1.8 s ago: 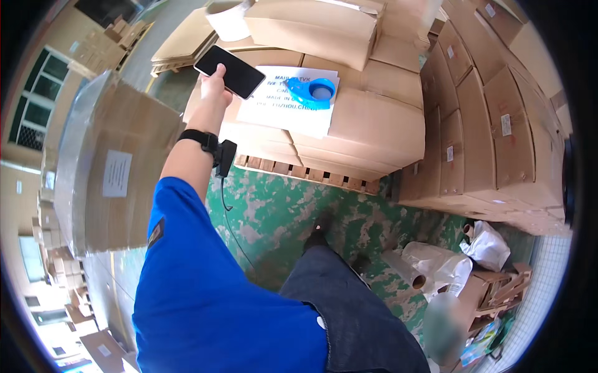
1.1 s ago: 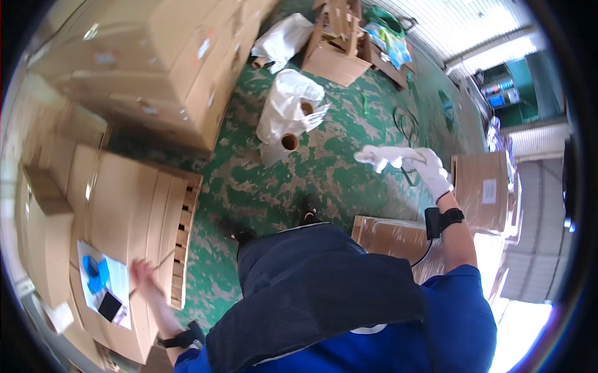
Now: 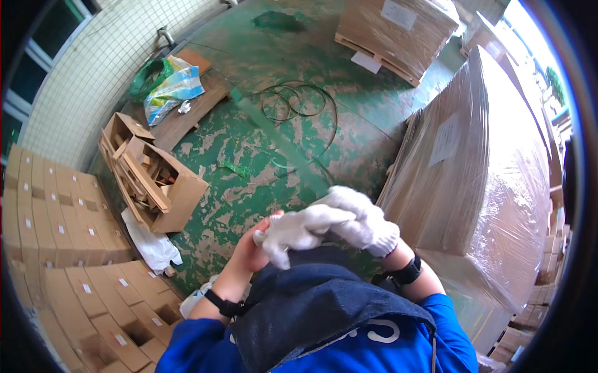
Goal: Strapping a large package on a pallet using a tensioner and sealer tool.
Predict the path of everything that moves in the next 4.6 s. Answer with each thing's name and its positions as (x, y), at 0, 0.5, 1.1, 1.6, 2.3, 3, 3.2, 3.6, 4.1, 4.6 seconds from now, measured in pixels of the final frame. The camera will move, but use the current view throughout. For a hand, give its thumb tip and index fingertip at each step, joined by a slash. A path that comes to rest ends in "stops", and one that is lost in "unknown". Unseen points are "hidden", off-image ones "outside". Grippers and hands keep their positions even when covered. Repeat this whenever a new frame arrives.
green plastic strapping band: (285, 146) (379, 43) outside outside outside outside outside outside outside outside
left hand: (266, 223)/(282, 213) (329, 89)/(332, 80) (313, 8)/(313, 15) outside outside outside outside outside outside outside
right hand: (324, 227)/(313, 215) (381, 71)/(375, 68) (368, 14)/(372, 11) outside outside outside outside outside outside outside

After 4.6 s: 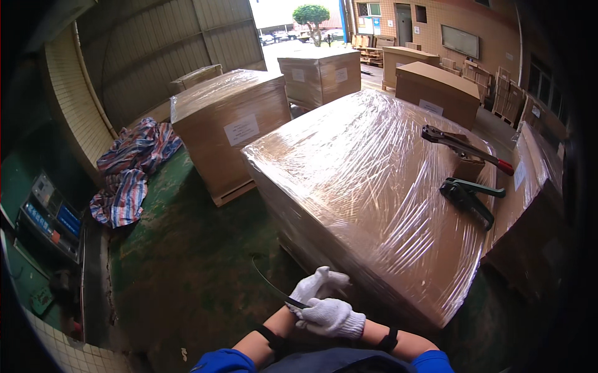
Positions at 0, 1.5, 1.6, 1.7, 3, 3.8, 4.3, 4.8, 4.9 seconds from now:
green plastic strapping band: (278, 293) (290, 296) (282, 291) (279, 295) (339, 336) (431, 365) (386, 356) (370, 348) (285, 270)
left hand: (322, 266)/(343, 277) (337, 343)/(341, 336) (337, 343)/(343, 336) (333, 342)/(342, 332) (318, 329)/(315, 332) (343, 320)/(340, 312) (357, 323)/(355, 320) (307, 298)/(303, 295) (271, 269)/(268, 266)
right hand: (299, 326)/(301, 317) (294, 329)/(301, 323) (294, 331)/(299, 324) (296, 334)/(296, 327) (368, 347)/(367, 342) (419, 341)/(422, 340) (406, 335)/(408, 334) (387, 347)/(388, 346) (376, 351)/(376, 349)

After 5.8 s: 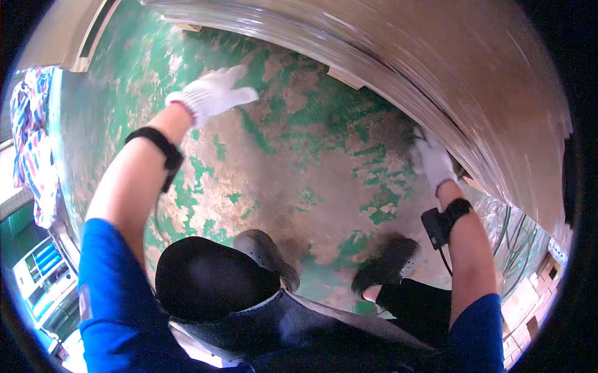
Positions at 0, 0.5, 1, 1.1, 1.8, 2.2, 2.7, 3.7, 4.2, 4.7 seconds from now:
green plastic strapping band: (505, 228) (495, 226) (506, 220) (458, 262) hidden (99, 18) (175, 10) (239, 19) (221, 16) (133, 52)
left hand: (262, 95)/(246, 64) (317, 65)/(297, 43) (301, 83)/(297, 76) (272, 89)/(270, 82) unknown
right hand: (426, 151)/(423, 139) (402, 130)/(406, 115) (415, 161)/(414, 132) (442, 196)/(438, 173) unknown

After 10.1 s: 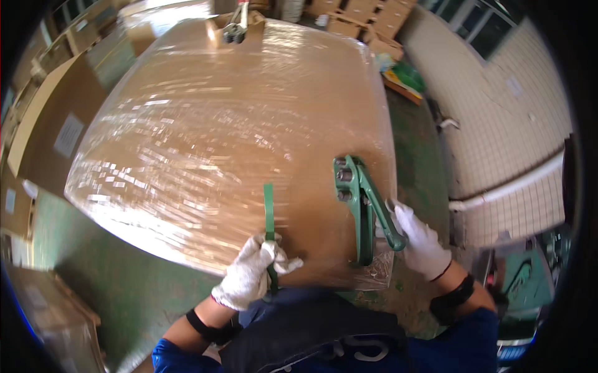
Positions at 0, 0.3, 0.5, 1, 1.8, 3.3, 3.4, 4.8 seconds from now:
green plastic strapping band: (269, 216) (285, 217) (325, 196) (366, 172) (355, 157) (318, 110) stops
green strap tensioner: (360, 200) (360, 196) (354, 198) (380, 191) (367, 185) (351, 187) stops
left hand: (270, 242)/(276, 239) (283, 238)/(293, 242) (332, 230)/(335, 229) (393, 111)/(389, 104) (378, 126)/(374, 127) (360, 276)/(359, 253) (373, 276)/(372, 254) (416, 111)/(407, 101)
right hand: (393, 233)/(393, 206) (376, 256)/(354, 237) (348, 237)/(346, 227) (353, 241)/(359, 223) (341, 233)/(351, 221) (422, 293)/(417, 285) (421, 292)/(416, 284) (424, 128)/(419, 127)

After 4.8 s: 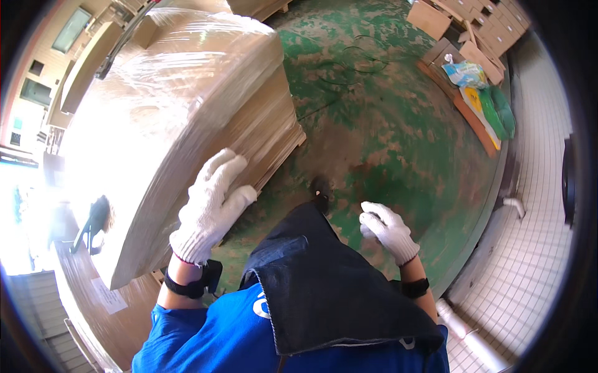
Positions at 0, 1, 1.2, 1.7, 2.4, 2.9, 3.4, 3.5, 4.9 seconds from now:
green plastic strapping band: (327, 103) (327, 103) (327, 103) (327, 110) (326, 74) (323, 36) outside outside (157, 184)
left hand: (248, 194)/(241, 163) (229, 34)/(212, 44) (242, 47)/(231, 54) (252, 86)/(240, 94) (239, 68)/(220, 81) (244, 35)/(214, 65) outside outside (130, 325)/(125, 319)
right hand: (366, 218)/(365, 209) (350, 84)/(353, 89) (346, 91)/(349, 94) (345, 105)/(343, 106) (342, 75)/(340, 74) (340, 40)/(341, 39) outside outside (245, 29)/(240, 30)

